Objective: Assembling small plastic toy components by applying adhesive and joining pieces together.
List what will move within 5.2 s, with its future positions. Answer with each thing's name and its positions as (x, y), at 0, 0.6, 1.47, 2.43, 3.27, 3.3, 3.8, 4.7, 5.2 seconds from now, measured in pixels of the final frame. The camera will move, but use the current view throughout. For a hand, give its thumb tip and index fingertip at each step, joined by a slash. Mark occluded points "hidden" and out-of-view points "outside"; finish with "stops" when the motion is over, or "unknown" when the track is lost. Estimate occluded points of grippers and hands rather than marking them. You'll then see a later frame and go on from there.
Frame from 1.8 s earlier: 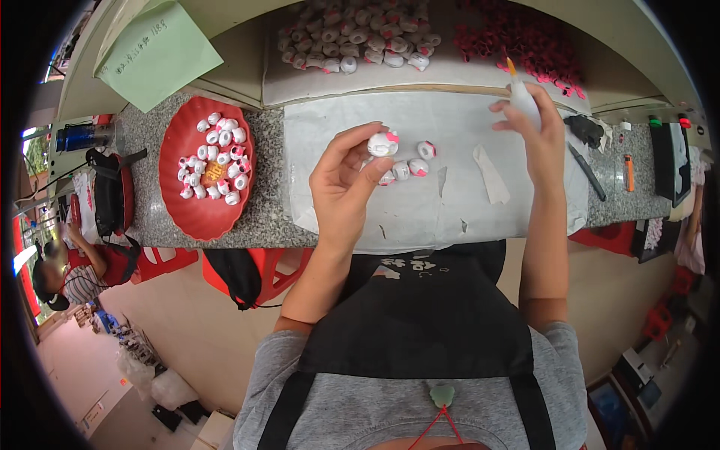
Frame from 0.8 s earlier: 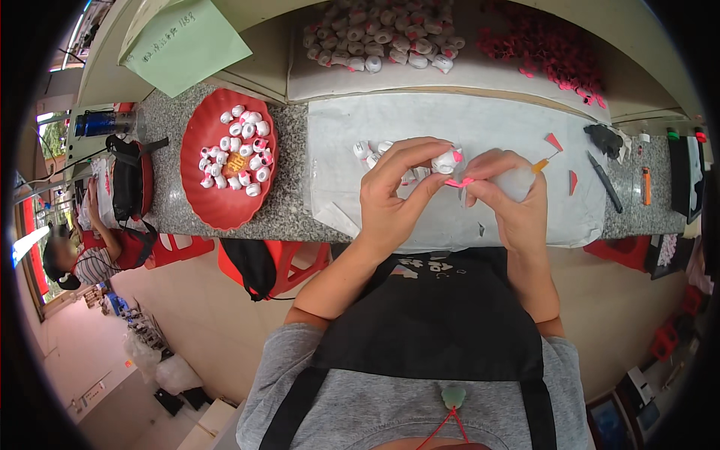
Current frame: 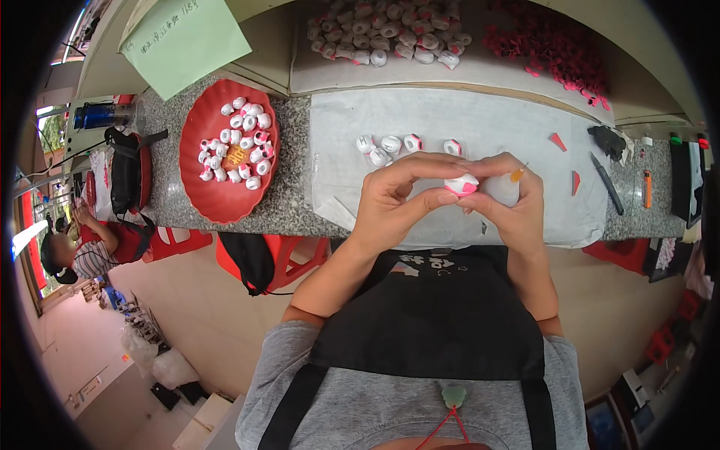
translucent glue bottle with orange nozzle: (503, 188) (474, 162) (569, 173) (526, 241) (524, 239) (524, 239) (555, 202) (547, 166) (512, 178)
white toy cat head with pink bow: (461, 184) (381, 137) hidden (367, 120) stops
white toy cat head with pink bow: hidden hidden (413, 107) (446, 167) (454, 173) (455, 173) (432, 155) (437, 147) (446, 158)
tiny pink toy sunglasses: hidden hidden hidden hidden hidden hidden hidden (499, 150) (450, 168)
left hand: (448, 197)/(455, 171) (387, 154)/(387, 135) (414, 124)/(415, 98) (449, 189)/(441, 146) (454, 193)/(453, 155) (455, 194)/(453, 156) (432, 174)/(424, 136) (436, 167)/(429, 127) (443, 176)/(442, 144)
right hand: (460, 200)/(466, 172) (446, 173)/(445, 136) (566, 192)/(577, 158) (490, 260)/(545, 233) (489, 260)/(545, 229) (489, 260)/(544, 229) (532, 201)/(567, 185) (508, 151)/(513, 146) (465, 173)/(471, 165)

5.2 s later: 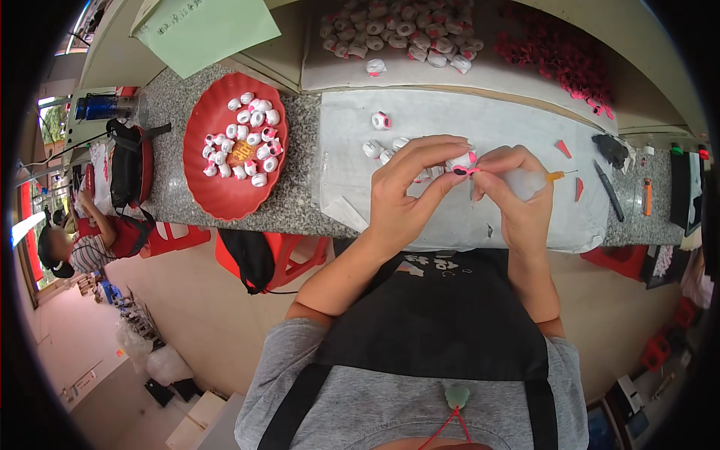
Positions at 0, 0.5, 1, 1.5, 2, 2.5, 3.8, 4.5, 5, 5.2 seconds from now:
translucent glue bottle with orange nozzle: (524, 183) (512, 185) (515, 196) (511, 199) (511, 187) (524, 178) (538, 242) (538, 241) (535, 240) (529, 241)
white toy cat head with pink bow: (461, 161) (465, 174) (471, 188) (469, 185) (405, 144) (372, 138) stops
white toy cat head with pink bow: (376, 67) (376, 67) (376, 67) (376, 67) (376, 67) (375, 66) (461, 167) stops
tiny pink toy sunglasses: (465, 171) (462, 184) (467, 197) (465, 194) hidden hidden hidden hidden hidden hidden
left hand: (456, 178)/(457, 147) (457, 191)/(462, 159) (462, 203)/(468, 178) (459, 199)/(465, 172) (412, 160)/(411, 139) (376, 75)/(372, 63) (460, 187)/(454, 140) (462, 187)/(458, 143) (463, 189)/(466, 151) (461, 189)/(466, 151)
right hand: (479, 177)/(485, 169) (467, 199)/(472, 157) (470, 203)/(472, 171) (469, 202)/(470, 173) (471, 194)/(478, 146) (514, 186)/(515, 153) (502, 260)/(555, 233) (503, 259)/(555, 233) (501, 257)/(550, 230) (497, 257)/(546, 233)

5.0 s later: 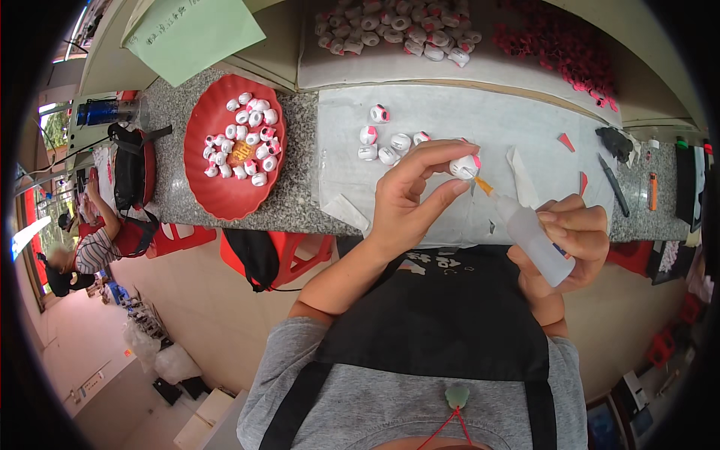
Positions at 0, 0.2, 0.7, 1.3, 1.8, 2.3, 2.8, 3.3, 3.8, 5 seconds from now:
translucent glue bottle with orange nozzle: (533, 238) (528, 240) (553, 108) (525, 46) (522, 52) (529, 168) (517, 175) (507, 186) (513, 190) (529, 172)
white toy cat head with pink bow: (465, 166) (462, 163) (398, 121) (389, 141) (392, 138) (452, 146) (462, 159) (466, 181) (470, 181) (407, 99)
tiny pink toy sunglasses: hidden hidden hidden hidden hidden (477, 165) (460, 167) (461, 189) (465, 190) hidden
left hand: (461, 186)/(463, 147) (459, 186)/(463, 146) (399, 145)/(384, 107) (414, 153)/(410, 117) (407, 154)/(398, 117) (448, 166)/(444, 128) (455, 177)/(460, 151) (454, 195)/(461, 169) (457, 194)/(464, 170) (421, 56)/(445, 40)
right hand: (499, 256)/(550, 229) (494, 256)/(545, 232) (539, 114)/(546, 93) (512, 39)/(512, 26) (518, 61)/(519, 46) (489, 170)/(493, 158) (474, 173)/(481, 166) (463, 196)/(471, 160) (472, 198)/(480, 174) (503, 172)/(503, 139)

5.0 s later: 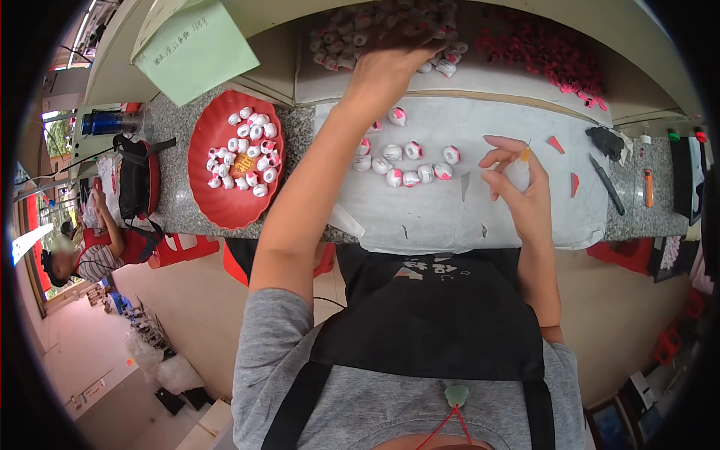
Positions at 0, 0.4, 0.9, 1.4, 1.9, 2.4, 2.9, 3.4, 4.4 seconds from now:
translucent glue bottle with orange nozzle: (518, 173) (531, 171) (547, 211) (518, 232) (516, 232) (515, 232) (514, 232) (537, 203) (531, 160)
white toy cat head with pink bow: hidden (414, 106) (437, 164) (443, 170) (441, 170) (448, 173) (451, 178) (430, 161) (425, 156)
left hand: (412, 67)/(433, 52) (428, 116)/(426, 92) (439, 182)/(432, 141) (444, 189)/(439, 147) (442, 186)/(437, 147) (447, 192)/(445, 152) (452, 196)/(452, 158) (432, 179)/(428, 142) (424, 174)/(419, 139)
right hand: (491, 175)/(491, 143) (530, 185)/(530, 152) (525, 227)/(565, 193) (485, 252)/(535, 222) (485, 251)/(533, 225) unknown

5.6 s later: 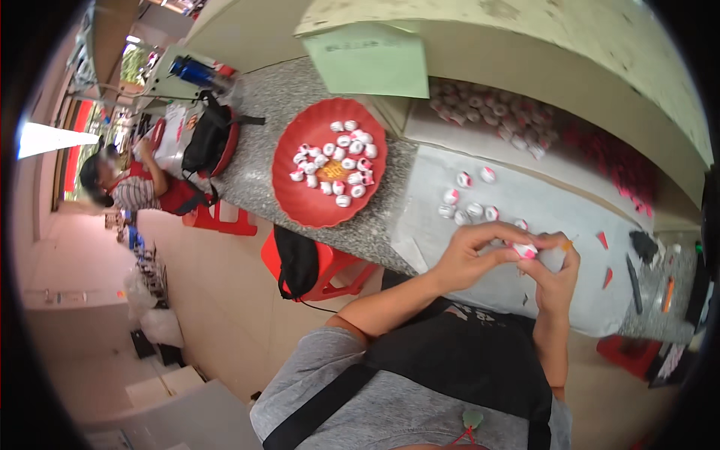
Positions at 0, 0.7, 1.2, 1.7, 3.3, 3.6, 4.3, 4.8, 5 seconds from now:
translucent glue bottle with orange nozzle: (552, 256) (545, 252) (542, 260) (567, 247) (576, 289) (562, 296) stops
white toy cat head with pink bow: (524, 250) (515, 245) (516, 253) (499, 217) hidden hidden hidden hidden hidden
left hand: (514, 255)/(525, 239) (502, 253)/(512, 235) (508, 260)/(516, 244) (499, 219)/(504, 210) (510, 242)/(510, 208) (510, 252)/(511, 215) (513, 255)/(515, 221) (516, 256)/(519, 223) (515, 257)/(520, 227)
right hand: (520, 259)/(530, 244) (513, 258)/(520, 235) (514, 263)/(520, 245) (550, 241)/(554, 220) (550, 300)/(590, 284) (534, 305)/(579, 292) stops

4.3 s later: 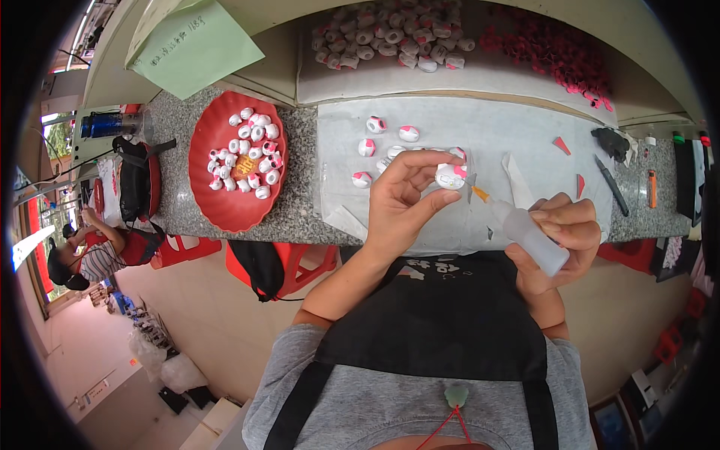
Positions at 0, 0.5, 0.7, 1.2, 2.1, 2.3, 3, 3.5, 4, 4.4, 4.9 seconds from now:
translucent glue bottle with orange nozzle: (531, 237) (527, 240) (526, 238) (522, 235) (520, 51) (547, 118) (511, 180) (494, 192) (499, 196) (499, 194) (492, 201)
white toy cat head with pink bow: (451, 175) (454, 176) (454, 179) (451, 176) (405, 154) (420, 154) (454, 169) (451, 173) (458, 193) (457, 186) (450, 201)
tiny pink toy sunglasses: hidden hidden hidden hidden hidden (508, 106) (455, 179) (449, 184) (455, 203) (454, 195) (448, 211)
left hand: (456, 197)/(445, 157) (459, 197)/(452, 158) (460, 199)/(454, 162) (454, 195)/(453, 163) (415, 174)/(397, 137) (429, 174)/(416, 138) (449, 186)/(450, 158) (447, 190)/(448, 161) (450, 209)/(454, 182) (450, 204)/(452, 174) (445, 215)/(444, 184)
right hand: (497, 256)/(548, 229) (494, 257)/(543, 231) (493, 253)/(543, 229) (491, 251)/(539, 229) (509, 50)/(513, 35) (516, 113)/(517, 108) (474, 183)/(479, 175) (460, 193)/(469, 158) (459, 207)/(462, 182) (462, 202)/(462, 173) (458, 210)/(454, 183)

